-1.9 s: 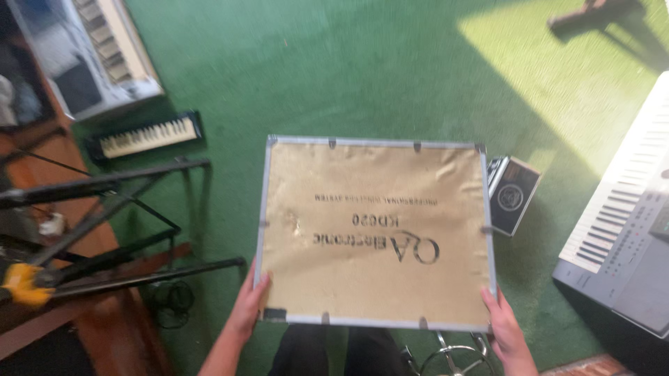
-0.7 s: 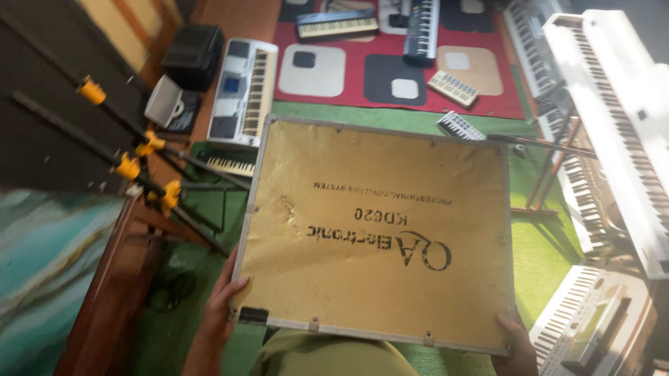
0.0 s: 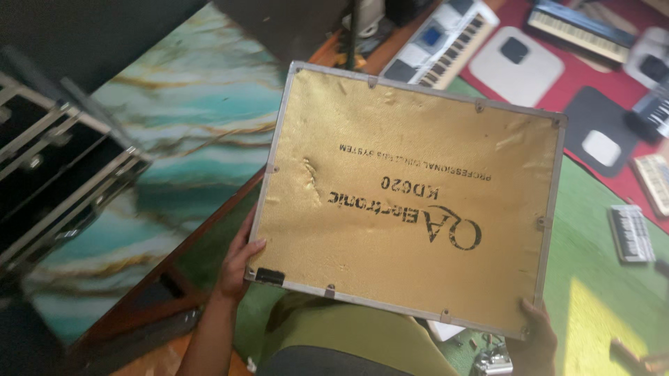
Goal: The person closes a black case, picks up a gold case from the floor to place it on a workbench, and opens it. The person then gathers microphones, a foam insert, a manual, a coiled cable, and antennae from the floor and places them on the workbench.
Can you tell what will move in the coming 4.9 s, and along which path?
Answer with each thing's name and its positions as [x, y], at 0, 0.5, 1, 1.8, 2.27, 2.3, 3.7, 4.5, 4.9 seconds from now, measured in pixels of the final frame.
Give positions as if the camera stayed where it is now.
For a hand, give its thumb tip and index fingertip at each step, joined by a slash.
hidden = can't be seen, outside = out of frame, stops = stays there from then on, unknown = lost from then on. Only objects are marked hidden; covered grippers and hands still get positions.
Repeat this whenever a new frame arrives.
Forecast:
gold aluminium-edged case: [408, 198] [236, 196] [176, 158] [193, 121] [204, 118] [203, 117] [220, 129] stops
left hand: [262, 240]/[260, 203] [166, 304]/[158, 270] [157, 289]/[140, 268] [178, 236]/[167, 224] [181, 220]/[170, 216] [181, 218]/[170, 214] [172, 193]/[165, 193] [211, 206]/[222, 208] [203, 206]/[217, 208]
right hand: [529, 304]/[522, 284] [427, 217]/[416, 198] [379, 146]/[367, 134] [349, 91]/[337, 80] [334, 88]/[327, 82] [333, 88]/[325, 82] [310, 90]/[313, 96] [305, 115]/[306, 130] [304, 118]/[317, 134]

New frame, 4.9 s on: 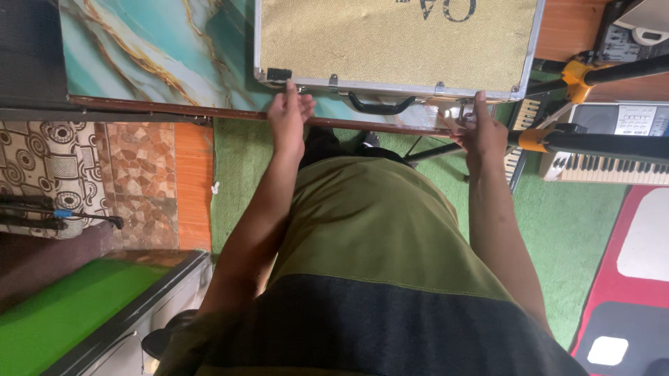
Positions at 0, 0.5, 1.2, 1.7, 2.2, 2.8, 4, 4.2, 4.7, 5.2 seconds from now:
gold aluminium-edged case: [397, 33] [397, 33] [397, 33] [416, 15] outside outside outside outside outside outside
left hand: [289, 83]/[300, 96] [290, 89]/[297, 101] [312, 97]/[301, 71] [307, 88]/[304, 63] [309, 48]/[308, 10] outside unknown
right hand: [483, 93]/[469, 114] [489, 100]/[476, 110] [468, 123]/[492, 114] [500, 101]/[518, 77] [530, 62]/[558, 24] outside unknown

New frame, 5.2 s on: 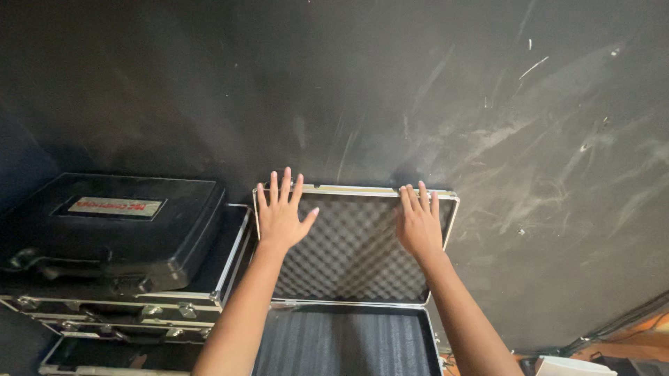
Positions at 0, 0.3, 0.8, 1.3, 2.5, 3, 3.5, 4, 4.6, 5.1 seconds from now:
gold aluminium-edged case: [347, 301] [326, 360] stops
left hand: [316, 213]/[299, 177] [320, 269]/[308, 228] [298, 370]/[289, 335] outside outside outside outside outside unknown
right hand: [398, 212]/[406, 189] [399, 265]/[410, 233] [393, 361]/[396, 330] outside outside outside outside unknown

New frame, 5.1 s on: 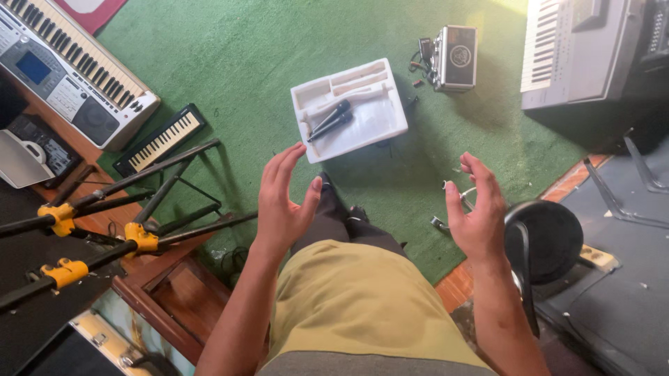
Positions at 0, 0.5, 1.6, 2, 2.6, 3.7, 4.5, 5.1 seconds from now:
black wireless microphone: [330, 119] [330, 119] [370, 108] [369, 106] [365, 123] [286, 149] [259, 242] outside
black wireless microphone: [332, 127] [332, 127] [377, 118] [373, 120] [386, 132] [342, 134] [289, 194] outside
left hand: [318, 180]/[303, 149] [337, 84]/[330, 65] [358, 99]/[352, 94] [360, 100]/[354, 96] [367, 111]/[358, 102] [263, 155]/[268, 155] [242, 297]/[255, 283] outside
right hand: [450, 186]/[468, 156] [420, 84]/[427, 60] [372, 94]/[376, 99] [367, 93]/[373, 95] [383, 89]/[379, 89] [323, 125]/[310, 132] [269, 229]/[268, 238] outside

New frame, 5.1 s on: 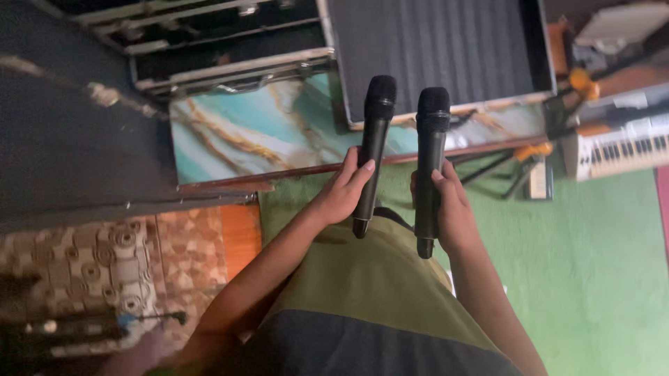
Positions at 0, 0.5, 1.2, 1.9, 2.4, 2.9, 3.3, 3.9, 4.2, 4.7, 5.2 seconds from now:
black wireless microphone: [372, 155] [262, 114] [291, 109] [304, 103] [303, 97] [287, 127] [287, 127] [287, 127] [287, 127] hidden hidden
black wireless microphone: [430, 170] [306, 111] [312, 107] [316, 94] [314, 90] [299, 126] [299, 126] [299, 126] [299, 126] hidden hidden
left hand: [371, 161]/[372, 158] [263, 123]/[265, 123] [294, 115]/[290, 113] [309, 111]/[295, 98] [308, 110]/[299, 95] [263, 74]/[255, 49] [211, 62]/[216, 8] [361, 196]/[396, 162] [456, 294]/[484, 268] [611, 370]/[643, 357] outside
right hand: [436, 174]/[422, 166] [309, 116]/[309, 106] [305, 110]/[320, 100] [309, 110]/[322, 81] [309, 107]/[310, 78] [296, 80]/[308, 45] [349, 126]/[380, 85] [447, 334]/[496, 338] outside outside outside

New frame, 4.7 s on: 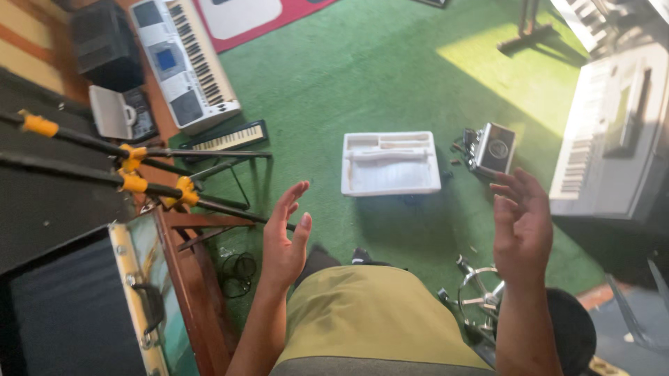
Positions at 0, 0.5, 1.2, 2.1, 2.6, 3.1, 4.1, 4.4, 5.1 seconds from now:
white foam insert with paper manual: [390, 163] [390, 163] [390, 163] [390, 163] [459, 170] [461, 175] [474, 163] [476, 164] [421, 229]
left hand: [307, 216]/[300, 184] [359, 142]/[358, 114] [419, 132]/[415, 107] [417, 181]/[409, 172] [412, 188]/[398, 179] [412, 200]/[401, 191] [385, 191]/[375, 178] [368, 224]/[352, 201] [339, 344]/[309, 326]
right hand: [501, 198]/[518, 170] [528, 189]/[553, 165] [562, 174]/[577, 154] [520, 171]/[525, 160] [511, 184]/[523, 174] [511, 192]/[521, 185] [588, 205]/[590, 195] [624, 204]/[622, 186] [561, 253]/[556, 220]

